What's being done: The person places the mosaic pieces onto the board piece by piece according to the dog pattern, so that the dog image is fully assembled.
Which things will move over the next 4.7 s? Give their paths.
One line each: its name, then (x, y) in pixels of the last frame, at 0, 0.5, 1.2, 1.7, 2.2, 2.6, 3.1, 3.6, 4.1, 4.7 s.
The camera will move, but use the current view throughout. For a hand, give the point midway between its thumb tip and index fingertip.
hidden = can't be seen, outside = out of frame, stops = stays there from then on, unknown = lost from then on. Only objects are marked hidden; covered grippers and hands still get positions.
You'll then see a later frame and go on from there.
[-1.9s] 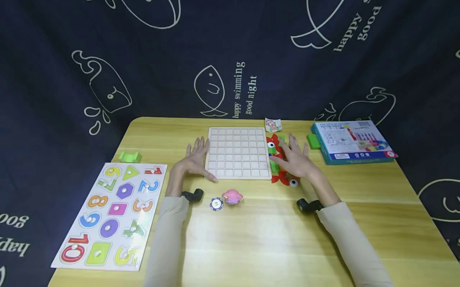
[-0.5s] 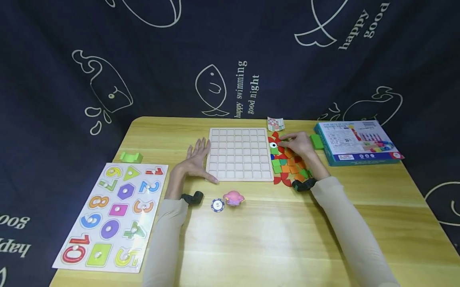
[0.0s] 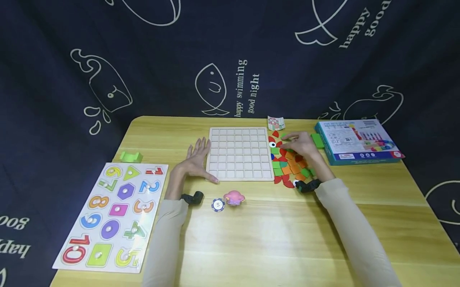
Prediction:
red quarter-circle tile: (282, 148) (281, 146) (282, 143) (281, 140) (240, 131) (238, 132) stops
right hand: (285, 143) (286, 144) (287, 144) (284, 141) (246, 131) (244, 132) (241, 132) (245, 131) (289, 146) (293, 154)

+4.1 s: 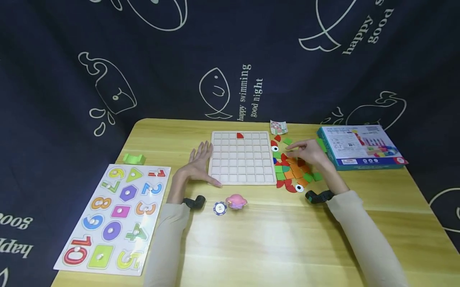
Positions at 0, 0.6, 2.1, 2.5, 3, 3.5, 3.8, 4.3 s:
orange square tile: (293, 161) (292, 161) (264, 143) (233, 135) stops
right hand: (291, 150) (295, 158) (269, 143) (238, 134) (236, 135) (274, 137) (295, 152) (291, 154)

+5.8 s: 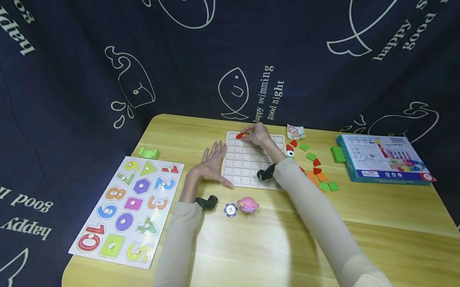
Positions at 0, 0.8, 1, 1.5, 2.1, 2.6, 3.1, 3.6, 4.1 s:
white eye tile: (290, 153) (290, 153) (290, 153) (292, 153) (298, 155) (299, 156) (246, 142) (241, 142) (240, 143)

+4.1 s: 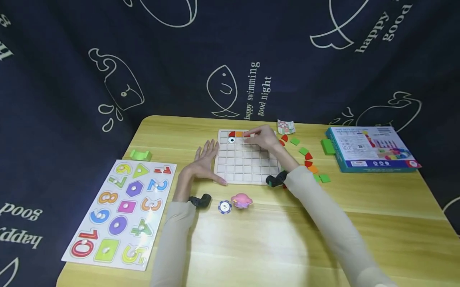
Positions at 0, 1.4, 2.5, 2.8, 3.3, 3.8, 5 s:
red quarter-circle tile: hidden (284, 146) (226, 139) stops
green square tile: (303, 151) (303, 151) (303, 151) (303, 151) (303, 151) (303, 151) (274, 148)
right hand: (249, 138) (288, 146) (229, 140) (228, 141) (237, 136) (300, 145) (280, 149)

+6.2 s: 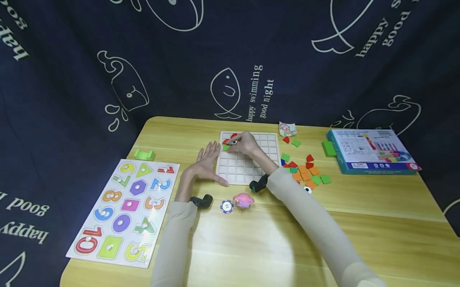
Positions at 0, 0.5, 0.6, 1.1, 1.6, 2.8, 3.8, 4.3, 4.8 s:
red quarter-circle tile: (310, 158) (310, 158) (310, 158) (310, 158) (310, 158) (295, 158) (230, 154) (224, 156) (224, 153)
right hand: (230, 147) (229, 148) (228, 148) (273, 149) (312, 159) (300, 158) (235, 154) (226, 156) (227, 154)

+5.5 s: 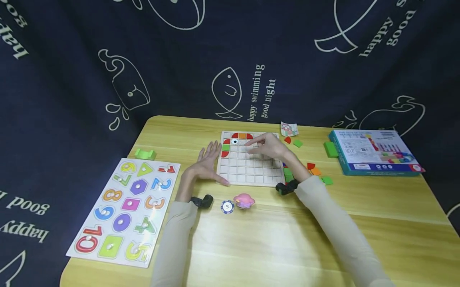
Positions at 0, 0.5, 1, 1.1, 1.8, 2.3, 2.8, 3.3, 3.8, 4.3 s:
right hand: (252, 149) (302, 159) (311, 168) (310, 169) (306, 155) (305, 150) (302, 170) (296, 163) stops

